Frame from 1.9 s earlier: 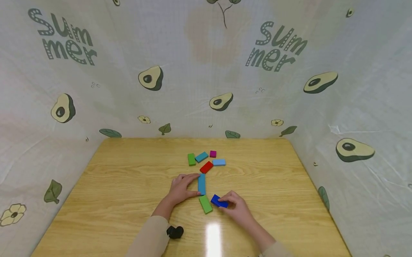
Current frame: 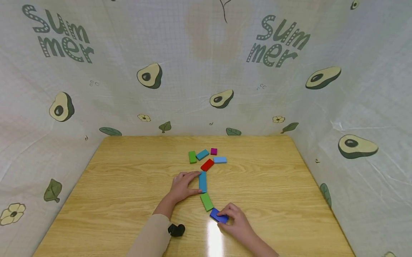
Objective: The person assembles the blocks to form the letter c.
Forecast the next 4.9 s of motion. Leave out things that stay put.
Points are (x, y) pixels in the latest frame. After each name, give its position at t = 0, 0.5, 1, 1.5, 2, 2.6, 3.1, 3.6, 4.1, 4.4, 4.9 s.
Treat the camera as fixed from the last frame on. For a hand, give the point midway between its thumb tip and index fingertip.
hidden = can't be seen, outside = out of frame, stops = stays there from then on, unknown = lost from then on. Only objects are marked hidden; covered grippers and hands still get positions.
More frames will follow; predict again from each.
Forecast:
dark blue block: (219, 216) (218, 220) (211, 219) (211, 218) (212, 218) (213, 219) (215, 219) (216, 219) (222, 218) (226, 213) (227, 209)
right hand: (218, 225) (218, 229) (210, 228) (210, 227) (211, 227) (213, 227) (214, 227) (216, 228) (223, 227) (227, 221) (228, 216)

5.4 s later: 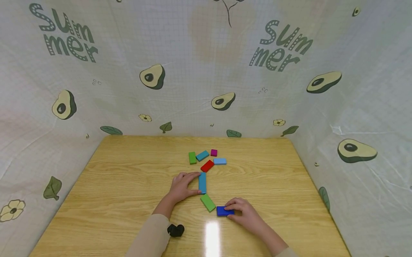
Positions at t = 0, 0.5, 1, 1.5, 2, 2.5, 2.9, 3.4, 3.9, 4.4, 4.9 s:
right hand: (227, 216) (226, 217) (226, 217) (226, 207) (224, 180) (214, 166) (208, 161) (206, 156) (205, 156) (205, 155) (210, 153)

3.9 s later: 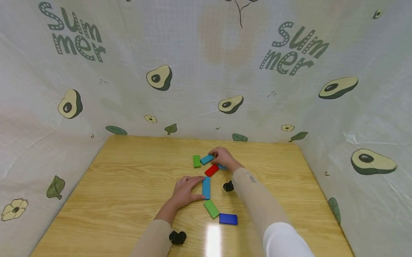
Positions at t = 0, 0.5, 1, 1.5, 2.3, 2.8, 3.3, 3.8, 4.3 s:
teal block: (207, 159) (207, 159) (212, 156) (221, 157) (235, 163) (240, 168) stops
right hand: (210, 160) (210, 159) (215, 157) (226, 159) (240, 166) (245, 171) (245, 174) stops

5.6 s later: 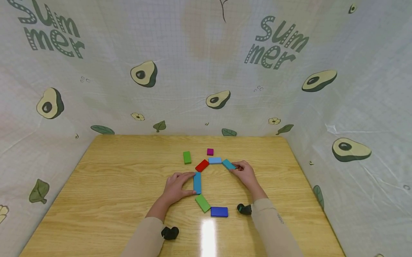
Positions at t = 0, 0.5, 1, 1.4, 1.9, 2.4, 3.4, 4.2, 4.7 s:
left hand: (196, 184) (196, 184) (196, 184) (196, 184) (195, 183) (187, 179) (166, 176) stops
right hand: (232, 169) (232, 169) (232, 169) (232, 169) (233, 163) (215, 159) (186, 161) (180, 165) (181, 166)

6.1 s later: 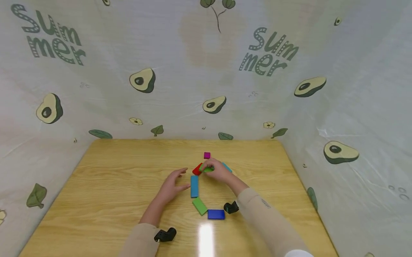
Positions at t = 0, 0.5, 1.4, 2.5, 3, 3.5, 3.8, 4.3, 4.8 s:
green block: (207, 168) (215, 178) (226, 194) (232, 205) (232, 206) stops
left hand: (189, 179) (196, 181) (198, 186) stops
right hand: (203, 174) (212, 183) (225, 201) (230, 210) (230, 211) (231, 207) stops

